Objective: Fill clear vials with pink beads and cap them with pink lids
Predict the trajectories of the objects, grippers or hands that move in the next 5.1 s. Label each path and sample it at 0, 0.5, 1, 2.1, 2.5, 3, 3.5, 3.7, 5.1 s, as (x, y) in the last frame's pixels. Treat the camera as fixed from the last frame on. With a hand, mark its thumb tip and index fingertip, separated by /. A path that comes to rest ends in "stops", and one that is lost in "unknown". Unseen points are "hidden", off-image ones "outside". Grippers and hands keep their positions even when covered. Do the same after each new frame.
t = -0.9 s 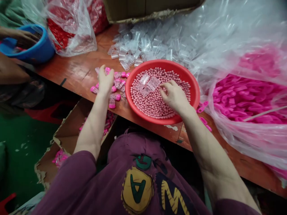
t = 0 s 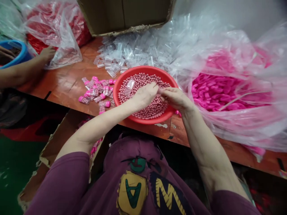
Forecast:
clear plastic vial: (158, 91) (158, 96) (157, 101) (149, 99) (147, 100) (152, 106) (146, 98) (148, 100) hidden
pink flip-top lid: hidden hidden hidden (154, 96) (151, 98) (157, 106) (150, 95) (152, 97) hidden
left hand: (153, 91)/(154, 91) (159, 106)/(161, 106) (158, 101)/(159, 102) (154, 97)/(154, 98) (155, 97)/(154, 98) (161, 104)/(159, 105) (154, 95)/(153, 96) (157, 96)/(155, 97) (145, 94)/(145, 97)
right hand: (160, 92)/(163, 94) (179, 105)/(178, 106) unknown

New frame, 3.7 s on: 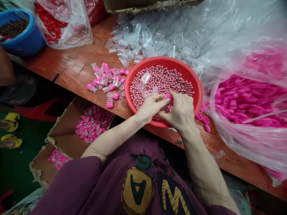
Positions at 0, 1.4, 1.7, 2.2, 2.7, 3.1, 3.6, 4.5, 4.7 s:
clear plastic vial: (153, 91) hidden hidden (170, 101) (176, 99) (180, 97) (175, 100) (172, 101) (175, 99)
pink flip-top lid: hidden hidden hidden (213, 96) (198, 89) (211, 91) (185, 88) (174, 92) (181, 92)
left hand: (177, 97)/(172, 98) (159, 91)/(157, 94) (165, 105)/(169, 105) (172, 102)/(175, 102) (167, 103)/(170, 98) (176, 96)/(178, 95) (173, 100)/(171, 98) (172, 100)/(173, 97) (171, 100)/(173, 96)
right hand: (158, 106)/(167, 91) (218, 118)/(212, 113) (189, 112)/(187, 109) (207, 102)/(211, 98) (196, 95)/(198, 92) (206, 98)/(209, 92) (185, 96)/(189, 88) (180, 95)/(178, 93) (182, 95)/(182, 92)

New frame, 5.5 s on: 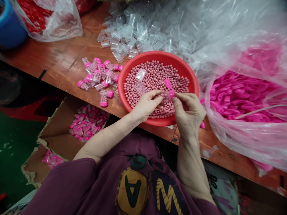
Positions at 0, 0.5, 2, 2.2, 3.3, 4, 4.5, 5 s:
clear plastic vial: (165, 97) (165, 97) (169, 103) (166, 107) (112, 64) (109, 66) stops
pink flip-top lid: (170, 91) (171, 92) (172, 97) (172, 98) (116, 59) (110, 61) stops
clear plastic vial: hidden hidden hidden hidden (142, 91) (159, 93) (163, 97) (167, 102)
pink flip-top lid: hidden hidden hidden hidden hidden hidden (195, 110) (201, 88)
left hand: (165, 96)/(168, 93) (166, 94)/(166, 93) (174, 100)/(172, 98) (174, 101)/(172, 100) (122, 62)/(121, 56) (156, 95)/(157, 96) unknown
right hand: (174, 96)/(174, 94) (174, 95)/(173, 92) (163, 107)/(172, 82) (185, 91)/(167, 86) (156, 96)/(159, 78) (161, 105)/(164, 87) (189, 111)/(192, 112) (199, 96)/(202, 91)

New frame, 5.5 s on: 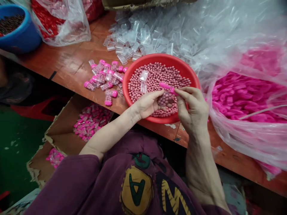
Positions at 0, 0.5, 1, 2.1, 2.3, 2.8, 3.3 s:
pink flip-top lid: (169, 88) (171, 89) (168, 89) (172, 93) (168, 92) (174, 93) (173, 93)
left hand: (165, 91)/(175, 92) (175, 96)/(173, 95) (176, 93)/(171, 95) (179, 97)/(174, 97) (177, 94)/(171, 94) (174, 93)/(170, 96) (177, 97)/(172, 92)
right hand: (177, 96)/(173, 90) (176, 93)/(175, 88) (173, 94)/(170, 91) (175, 99)/(172, 95) (174, 101)/(169, 94) (168, 99)/(170, 84) (173, 98)/(173, 87)

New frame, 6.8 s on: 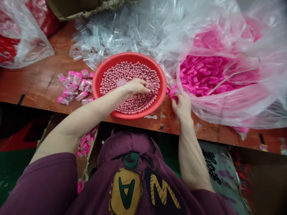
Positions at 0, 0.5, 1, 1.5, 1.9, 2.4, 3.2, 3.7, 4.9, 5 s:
clear plastic vial: (151, 87) (134, 89) (130, 95) (127, 91) (126, 91) (127, 99) (124, 89) (124, 91) hidden hidden
pink flip-top lid: (173, 94) (153, 79) (135, 88) (133, 86) (131, 87) (135, 96) (131, 84) (131, 86) hidden hidden
left hand: (151, 93)/(148, 90) (139, 93)/(140, 92) (134, 92)/(137, 94) (134, 89)/(135, 89) (132, 89)/(134, 89) (137, 94)/(137, 97) (132, 85)/(131, 87) (132, 85)/(131, 90) (100, 73)/(101, 71) (104, 74)/(107, 73)
right hand: (172, 98)/(173, 97) (153, 82)/(155, 77) (138, 89)/(134, 85) (136, 87)/(132, 84) (134, 89)/(130, 86) (140, 69)/(125, 74) (128, 99)/(129, 76) (129, 98)/(130, 81) (131, 81)/(129, 81) (130, 85)/(129, 86)

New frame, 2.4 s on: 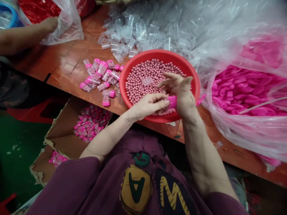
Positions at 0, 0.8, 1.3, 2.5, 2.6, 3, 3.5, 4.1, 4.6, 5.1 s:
clear plastic vial: (165, 104) (159, 92) (158, 94) hidden hidden hidden hidden hidden hidden hidden
pink flip-top lid: (172, 102) (163, 87) (162, 89) hidden hidden hidden hidden hidden hidden hidden
clear plastic vial: (147, 81) (147, 81) (147, 81) hidden hidden (151, 82) (163, 87) (158, 95) (165, 98) (166, 96)
pink flip-top lid: (201, 99) (201, 99) (201, 99) (201, 99) (201, 99) (201, 99) (201, 99) (201, 99) (202, 103) (173, 95)
left hand: (178, 101)/(170, 103) (165, 88)/(163, 91) (165, 88)/(163, 93) (133, 68)/(134, 66) (137, 71)/(140, 70) (149, 84)/(150, 79) (166, 93)/(168, 82) (164, 92)/(162, 87) (168, 96)/(168, 93) (173, 94)/(168, 91)
right hand: (193, 75)/(163, 76) (154, 101)/(163, 78) (154, 101)/(161, 83) (158, 82)/(155, 82) (156, 86)/(153, 88) (146, 89)/(149, 78) (170, 92)/(164, 88) (217, 92)/(214, 87) (188, 110)/(192, 105) (181, 100)/(175, 90)

